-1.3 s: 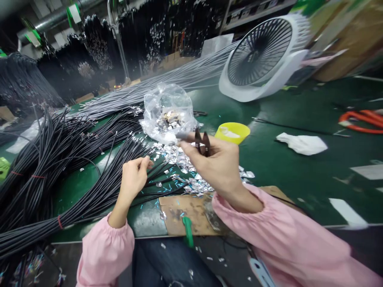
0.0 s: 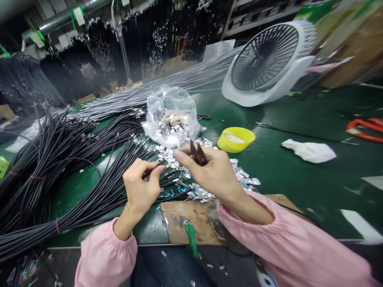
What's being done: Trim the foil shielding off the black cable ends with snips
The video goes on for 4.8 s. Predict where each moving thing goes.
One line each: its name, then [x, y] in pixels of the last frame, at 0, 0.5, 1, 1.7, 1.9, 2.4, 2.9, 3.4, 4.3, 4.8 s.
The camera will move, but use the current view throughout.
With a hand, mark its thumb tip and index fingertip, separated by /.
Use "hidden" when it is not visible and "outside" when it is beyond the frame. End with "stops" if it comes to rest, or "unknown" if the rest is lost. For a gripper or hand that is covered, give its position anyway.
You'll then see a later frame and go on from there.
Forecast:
dark metal snips: [198, 154] [193, 162] [194, 170] [194, 170] [194, 169] [201, 162] [187, 155] [189, 173] [193, 162] [194, 160]
left hand: [160, 164]/[160, 167] [154, 163]/[155, 166] [151, 165]/[154, 165] [154, 165]/[154, 170] [154, 165]/[157, 170] [156, 163]/[156, 167] [160, 165]/[162, 168] [154, 160]/[159, 171] [161, 168]/[161, 172] [165, 173]/[168, 176]
right hand: [172, 153]/[174, 161] [170, 161]/[167, 156] [170, 161]/[164, 167] [169, 161]/[166, 166] [170, 161]/[166, 166] [173, 154]/[172, 159] [172, 163]/[175, 169] [189, 165]/[168, 163] [172, 161]/[173, 168] [174, 164]/[180, 173]

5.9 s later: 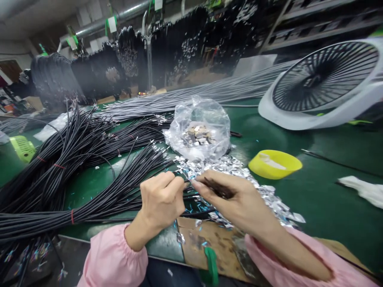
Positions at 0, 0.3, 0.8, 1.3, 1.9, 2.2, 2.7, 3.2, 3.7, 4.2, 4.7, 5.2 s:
dark metal snips: [218, 188] [214, 171] [228, 192] [231, 191] [240, 177] [251, 189] [264, 165] [232, 180] [236, 176] [226, 189] [232, 191] [233, 191]
black cable: [186, 182] [179, 178] [183, 178] [184, 177] [198, 188] [195, 193] [192, 192] [192, 183] [187, 180] [179, 173] [184, 178] [184, 177]
left hand: [182, 179]/[179, 196] [177, 177]/[177, 178] [178, 178]/[179, 182] [177, 174]/[182, 192] [194, 183]/[194, 197] [197, 185]/[192, 199] [195, 189]/[188, 198] [193, 185]/[191, 193] [188, 182]/[184, 186] [179, 178]/[176, 183] [178, 178]/[181, 180] [177, 176]/[181, 188]
right hand: [190, 180]/[198, 193] [207, 172]/[197, 164] [198, 178]/[187, 182] [199, 177]/[189, 179] [207, 177]/[212, 196] [229, 170]/[224, 182] [231, 163]/[227, 183] [202, 173]/[202, 185] [207, 167]/[202, 173] [201, 175]/[187, 173] [201, 174]/[190, 183] [200, 175]/[190, 185]

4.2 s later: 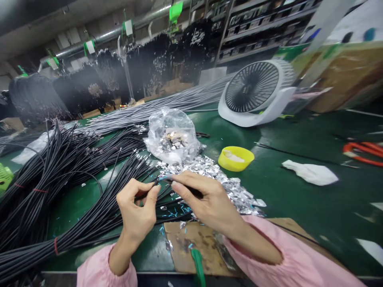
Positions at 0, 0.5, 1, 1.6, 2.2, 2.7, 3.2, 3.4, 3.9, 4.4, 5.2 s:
dark metal snips: [193, 191] [197, 193] [198, 192] [197, 192] [195, 187] [192, 185] [190, 187] [189, 187] [200, 184] [204, 177] [195, 190]
black cable: [156, 183] [160, 186] [160, 186] [159, 185] [166, 187] [168, 190] [167, 188] [164, 187] [172, 195] [166, 190] [167, 190]
left hand: [156, 187]/[155, 192] [155, 188]/[158, 189] [154, 186]/[159, 196] [153, 181]/[161, 201] [161, 188]/[163, 191] [161, 188]/[163, 191] [165, 189]/[167, 191] [162, 188]/[162, 189] [170, 194]/[171, 201] [164, 188]/[164, 194] [164, 190]/[166, 197]
right hand: [172, 182]/[162, 182] [172, 181]/[166, 190] [170, 182]/[166, 192] [173, 181]/[167, 185] [175, 182]/[182, 195] [175, 184]/[179, 196] [171, 177]/[179, 192] [172, 179]/[176, 192] [173, 187]/[185, 205] [181, 172]/[184, 182] [180, 188]/[172, 175]

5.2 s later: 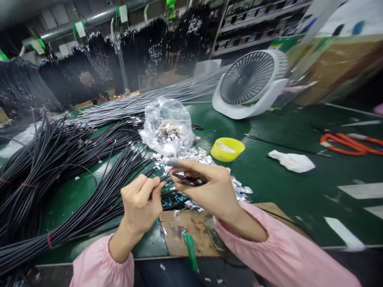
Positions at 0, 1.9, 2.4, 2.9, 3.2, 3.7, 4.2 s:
dark metal snips: [190, 179] hidden hidden [163, 161] [192, 165] [190, 173] [190, 171]

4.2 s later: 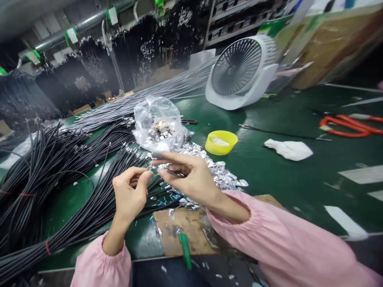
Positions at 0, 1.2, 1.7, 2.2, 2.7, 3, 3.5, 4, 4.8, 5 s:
dark metal snips: [176, 171] [174, 197] [164, 175] [158, 161] [154, 152] [162, 135] [166, 136] [175, 138] [169, 160] [175, 159]
clear plastic bag of scraps: [159, 124] [159, 124] [159, 124] [159, 124] [154, 126] [162, 115] [171, 117] stops
bundle of black cables: [91, 209] [96, 209] [77, 224] [74, 226] [74, 223] [76, 221] [84, 217] [90, 217] [91, 212] [91, 212]
pile of foil scraps: [212, 167] [212, 167] [178, 177] [175, 173] [172, 193] [172, 193] [178, 170] [210, 174] stops
left hand: [150, 171]/[152, 176] [162, 189]/[160, 185] [116, 156]/[110, 157] [96, 153]/[92, 159] [123, 159]/[116, 164] [124, 160]/[118, 164] [136, 164]/[130, 167] [155, 183]/[153, 189] [144, 167]/[145, 167] [145, 170]/[147, 170]
right hand: [157, 170]/[149, 156] [163, 211]/[156, 202] [150, 202]/[134, 197] [147, 183]/[132, 177] [152, 154]/[146, 151] [156, 141]/[157, 137] [167, 195]/[163, 201] [160, 141]/[168, 152] [155, 160]/[148, 156] [155, 161]/[155, 168]

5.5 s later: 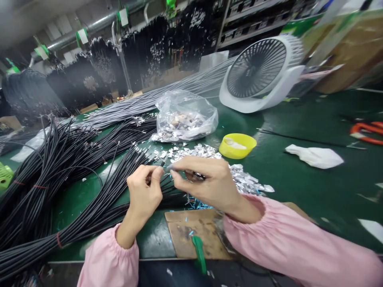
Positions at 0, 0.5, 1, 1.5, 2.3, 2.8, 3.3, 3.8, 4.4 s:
dark metal snips: [195, 175] [197, 164] [192, 162] [190, 172] [195, 170] [198, 169] [196, 166] [194, 154] [197, 161]
black cable: [164, 171] [163, 169] [154, 163] [160, 165] [161, 166] [167, 170] [168, 174] [166, 169] [171, 173]
left hand: [159, 168]/[163, 175] [161, 171]/[162, 176] [154, 166]/[156, 154] [161, 166]/[159, 157] [162, 167]/[164, 173] [167, 171]/[170, 178] [170, 175]/[171, 181] [174, 168]/[165, 184] [174, 174]/[173, 179]
right hand: [174, 168]/[171, 176] [173, 162]/[177, 174] [171, 161]/[170, 157] [169, 164]/[168, 162] [171, 163]/[166, 165] [175, 166]/[172, 172] [172, 165]/[178, 171] [166, 163]/[174, 166] [170, 164]/[177, 170]

